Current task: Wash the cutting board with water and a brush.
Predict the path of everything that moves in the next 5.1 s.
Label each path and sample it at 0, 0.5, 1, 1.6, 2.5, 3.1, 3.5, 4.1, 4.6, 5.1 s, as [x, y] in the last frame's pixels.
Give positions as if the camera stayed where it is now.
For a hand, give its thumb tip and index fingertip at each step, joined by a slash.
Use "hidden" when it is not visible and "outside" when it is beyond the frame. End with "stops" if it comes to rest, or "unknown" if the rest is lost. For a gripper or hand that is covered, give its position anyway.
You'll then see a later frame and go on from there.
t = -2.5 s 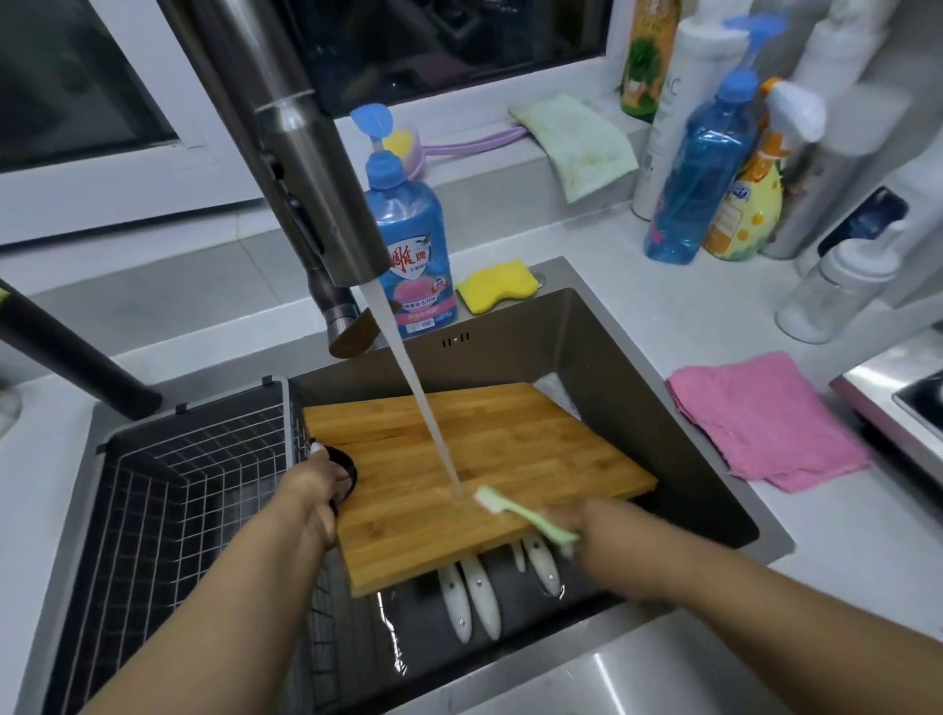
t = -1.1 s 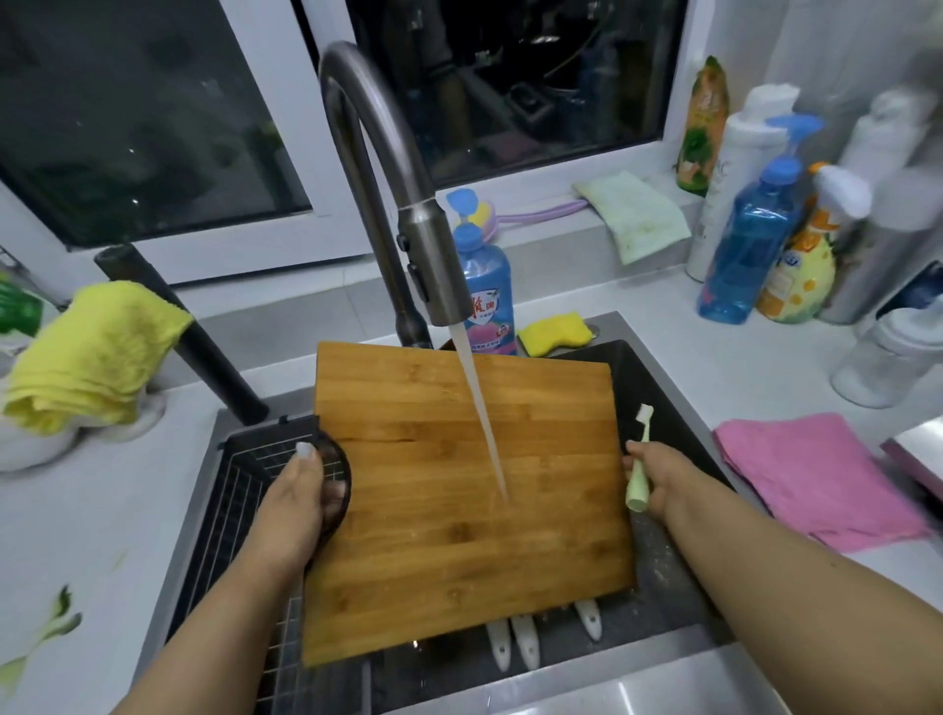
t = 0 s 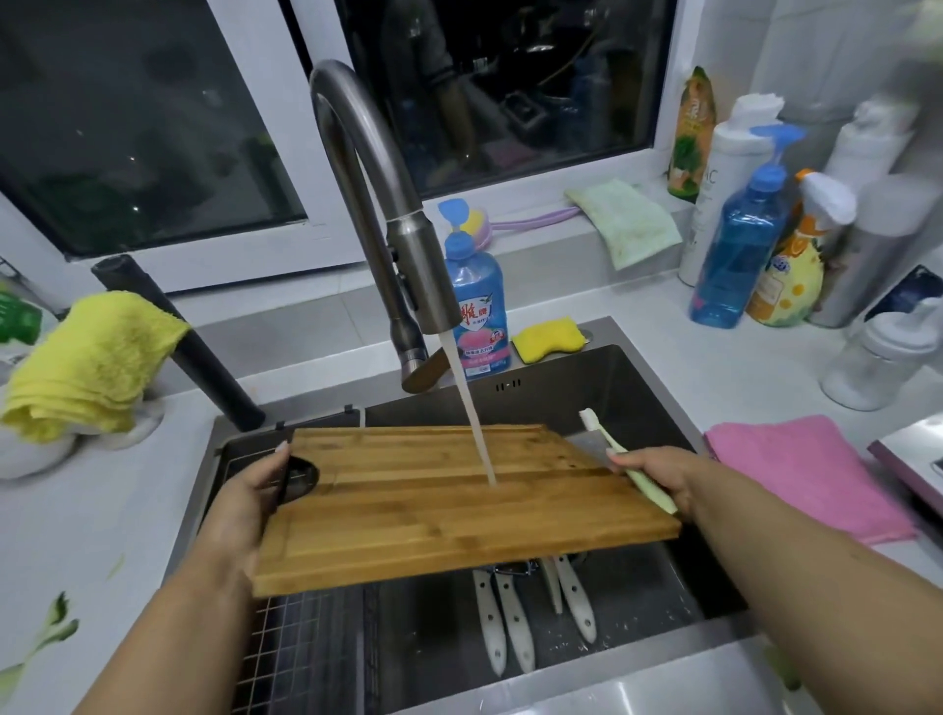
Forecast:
bamboo cutting board: [449, 501] [490, 532] [488, 541] [494, 545] [488, 546] [487, 545] [485, 530] [488, 520] stops
light green toothbrush: [628, 461] [599, 472] [458, 511] [419, 484] [442, 509] [468, 538] [472, 556] [455, 582] [478, 569] [482, 553]
left hand: [295, 443]/[322, 464] [382, 487]/[388, 493] [388, 492]/[416, 498] [400, 511]/[414, 484] [412, 544]/[417, 486] [392, 510]/[411, 487] [399, 518]/[414, 495] [387, 505]/[407, 504] stops
right hand: [602, 458]/[611, 477] [593, 482]/[610, 496] [469, 526]/[457, 482] [425, 497]/[418, 454] [454, 514]/[434, 485] [484, 544]/[455, 513] [469, 577]/[451, 564] [461, 599]/[444, 588] [493, 579]/[461, 566] [482, 563]/[468, 558]

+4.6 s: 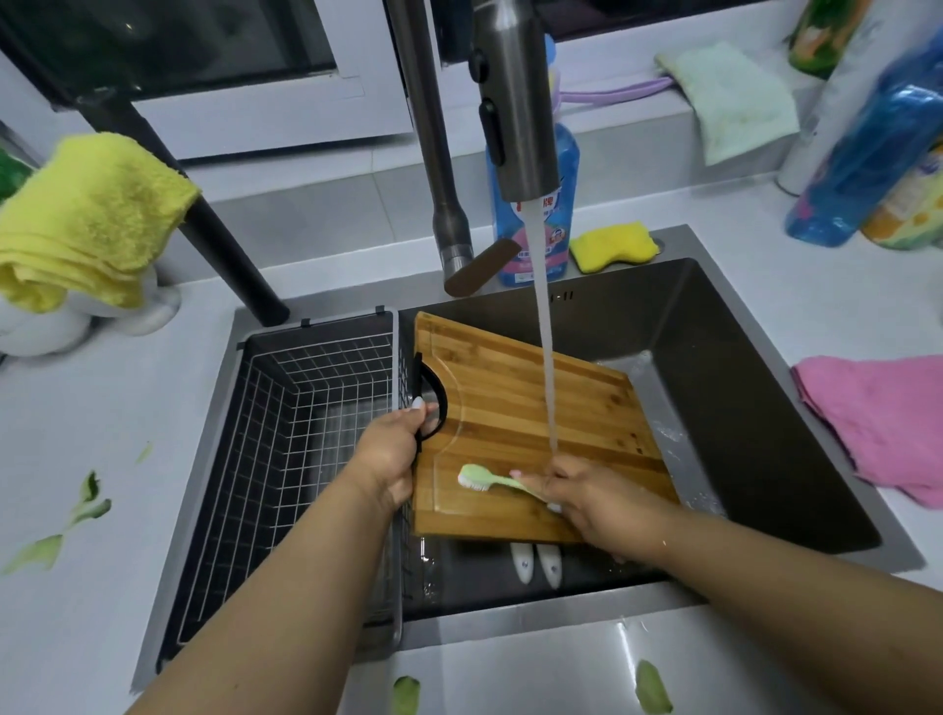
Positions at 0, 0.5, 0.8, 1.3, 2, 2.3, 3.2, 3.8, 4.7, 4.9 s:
bamboo cutting board: [533, 435] [539, 439] [540, 443] [542, 450] [543, 444] [543, 444] [554, 458] [550, 453] [563, 434] [559, 430]
light green toothbrush: [523, 488] [527, 472] [583, 447] [489, 365] [565, 379] [614, 400] [590, 445] [588, 473] [653, 451] [609, 477]
left hand: [427, 410]/[447, 415] [425, 413]/[442, 414] [430, 412]/[447, 418] [439, 401]/[433, 389] [438, 412]/[451, 392] [442, 408]/[451, 388] [463, 395]/[474, 422] [440, 395]/[463, 423] [460, 391]/[483, 403] [454, 386]/[471, 406]
right hand: [540, 500]/[505, 483] [527, 482]/[511, 475] [586, 448]/[568, 429] [493, 362]/[491, 360] [556, 361]/[561, 379] [622, 403]/[616, 410] [589, 432]/[579, 415] [596, 478]/[590, 467] [660, 461]/[655, 456] [626, 482]/[603, 451]

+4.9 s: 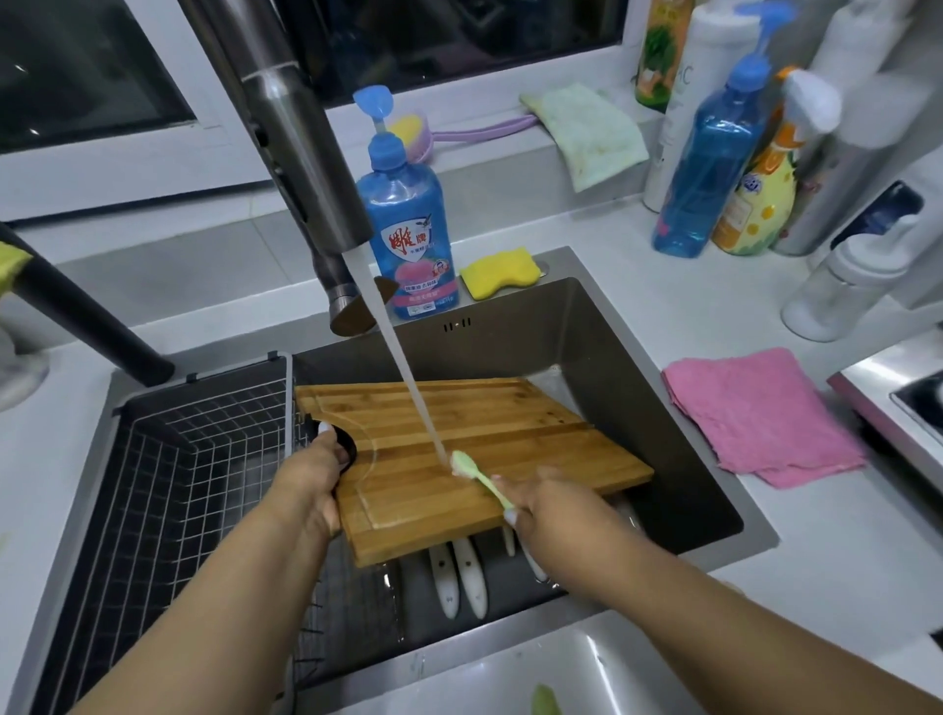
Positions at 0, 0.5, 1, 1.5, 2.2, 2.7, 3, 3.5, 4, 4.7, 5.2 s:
bamboo cutting board: [454, 460] [454, 462] [448, 454] [452, 463] [435, 481] [427, 482] stops
light green toothbrush: [501, 501] [509, 486] [556, 472] [588, 478] [561, 494] [539, 432] [571, 487] [549, 492] [449, 464] [501, 456] [451, 512]
left hand: [344, 429]/[360, 448] [337, 425]/[357, 451] [337, 424]/[353, 448] [344, 431]/[362, 449] [334, 417]/[359, 453] [312, 437]/[348, 468] [300, 433]/[337, 465] [312, 447]/[343, 470] stops
right hand: [515, 504]/[496, 475] [520, 491]/[505, 477] [562, 484]/[556, 483] [591, 491]/[593, 495] [556, 491]/[554, 496] [530, 426]/[523, 437] [562, 487]/[561, 489] [531, 490]/[531, 480] [445, 469]/[436, 426] [494, 457]/[491, 437] [455, 523]/[443, 476]

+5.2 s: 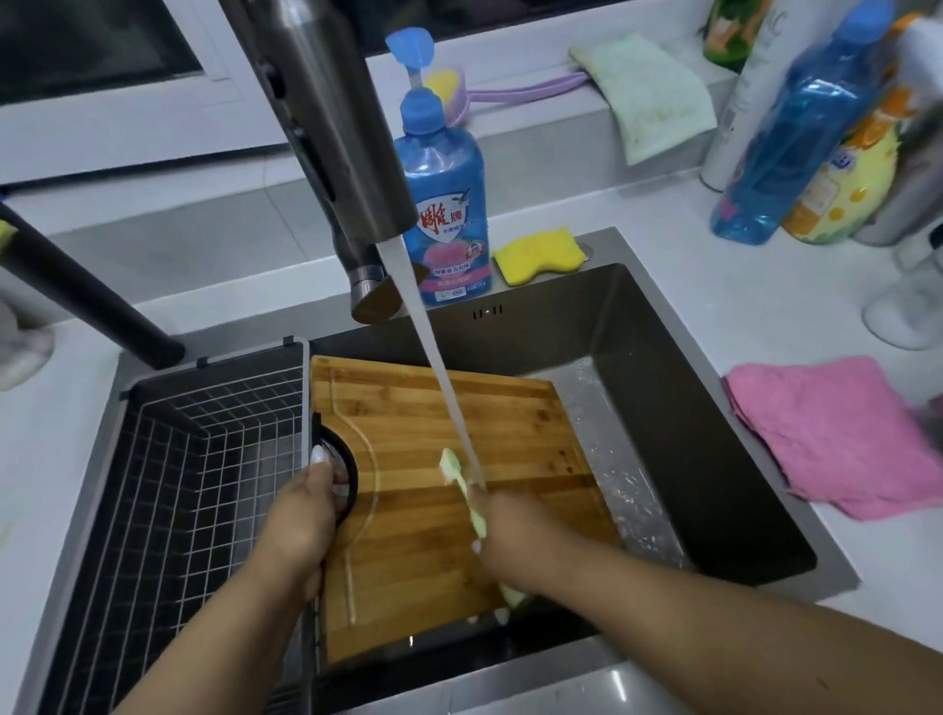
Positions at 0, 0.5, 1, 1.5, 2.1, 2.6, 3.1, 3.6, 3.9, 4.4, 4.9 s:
light green toothbrush: [479, 523] [514, 497] [484, 512] [462, 514] [475, 531] [467, 510] [311, 475] [289, 517] stops
metal pull-out faucet spray head: [339, 125] [339, 125] [339, 125] [339, 125] [339, 125] [339, 125] [339, 125] [339, 125] [349, 125] [328, 320] [308, 261]
left hand: [328, 446]/[365, 475] [330, 451]/[364, 476] [327, 451]/[363, 479] [321, 450]/[360, 478] [327, 450]/[367, 480] [329, 454]/[365, 471] [286, 454]/[368, 493] [302, 476]/[306, 521] stops
right hand: [483, 537]/[469, 481] [512, 506]/[502, 483] [483, 527]/[471, 485] [461, 521]/[452, 470] [474, 543]/[462, 511] [468, 513]/[463, 480] [305, 518]/[327, 465] [240, 259]/[309, 242] [239, 37]/[314, 79] [264, 342]/[301, 309] [257, 284]/[291, 232]

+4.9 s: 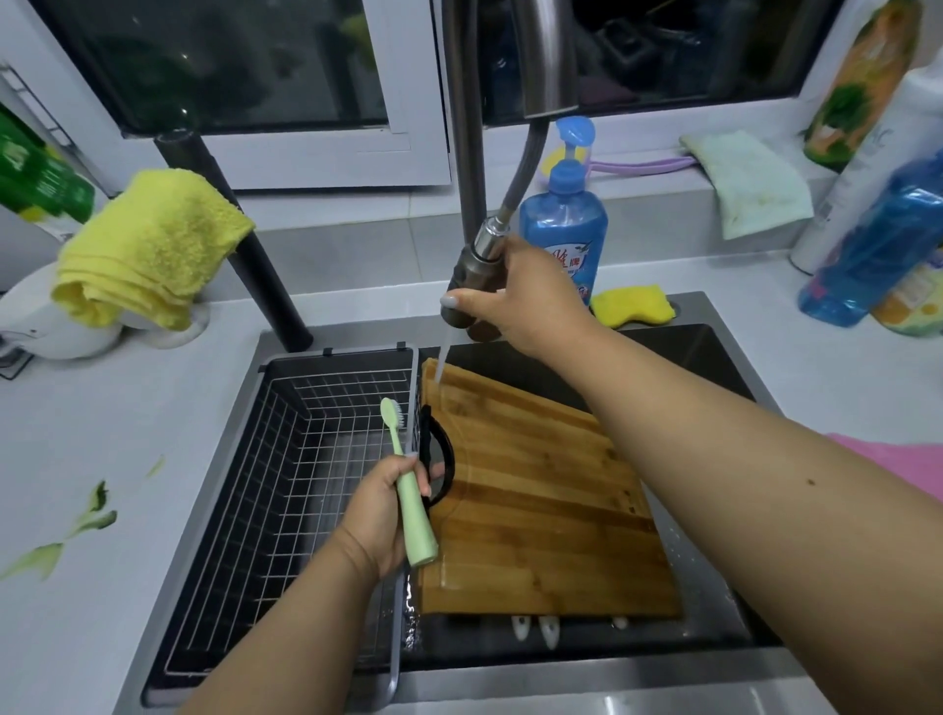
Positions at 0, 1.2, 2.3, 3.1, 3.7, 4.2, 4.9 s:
light green toothbrush: [408, 485] [407, 483] [411, 488] [410, 487] [412, 491] [413, 488] [441, 477]
metal pull-out faucet spray head: [473, 280] [485, 342] [527, 334] [584, 282] [571, 329] [561, 195] [559, 192]
left hand: [418, 457]/[424, 491] [418, 455]/[423, 490] [422, 459]/[429, 496] [423, 459]/[430, 496] [425, 463]/[429, 494] [424, 460]/[448, 488] [445, 442]/[486, 477]
right hand: [441, 291]/[468, 256] [458, 355]/[467, 326] [503, 353]/[512, 322] [561, 303]/[572, 265] [541, 336]/[554, 306] [532, 161]/[540, 170] [436, 520]/[449, 465]

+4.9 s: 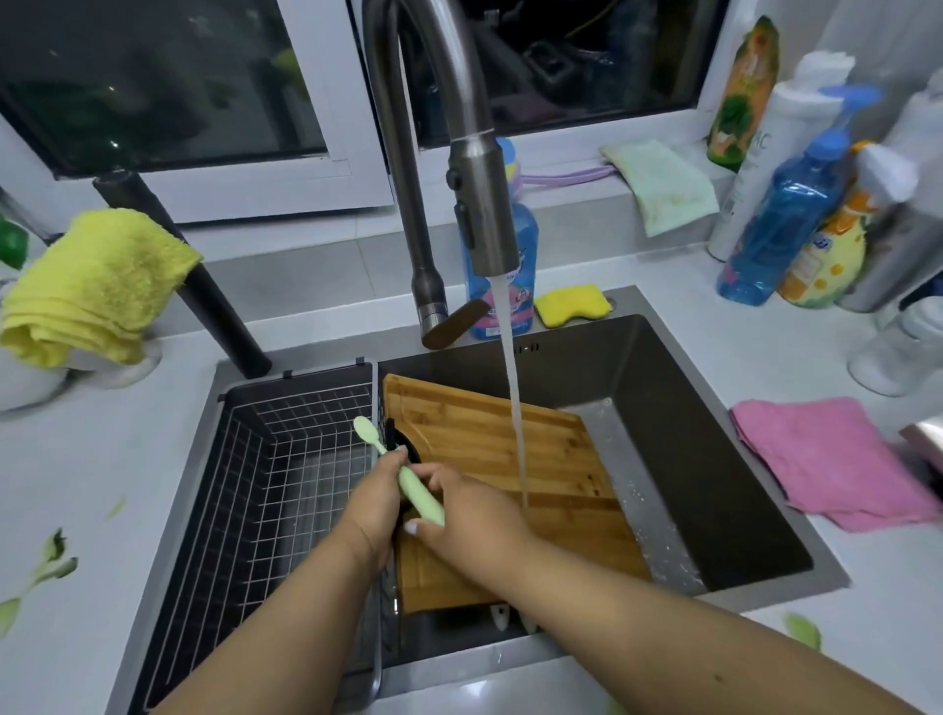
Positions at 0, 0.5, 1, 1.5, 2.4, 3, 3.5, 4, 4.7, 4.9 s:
bamboo cutting board: [508, 494] [512, 486] [519, 495] [488, 477] [482, 393] [494, 450] [495, 492] [511, 496] [507, 502] [504, 504]
light green toothbrush: [407, 479] [539, 473] [613, 442] [642, 432] [659, 415] [667, 427] [635, 470] [540, 457] [390, 481] [370, 487]
left hand: [409, 447]/[448, 473] [405, 413]/[435, 440] [403, 415]/[421, 457] [352, 392]/[375, 432] [231, 311]/[322, 341] [314, 403]/[335, 419] [373, 427]/[396, 436] [422, 432]/[407, 393] [393, 445]/[404, 474] [383, 458]/[383, 475]
right hand: [405, 520]/[414, 467] [541, 481]/[539, 501] [598, 461]/[609, 482] [616, 430]/[623, 453] [647, 391]/[608, 418] [647, 435]/[632, 444] [607, 472]/[628, 485] [530, 480]/[537, 483] [474, 351]/[503, 377] [458, 194]/[498, 189]

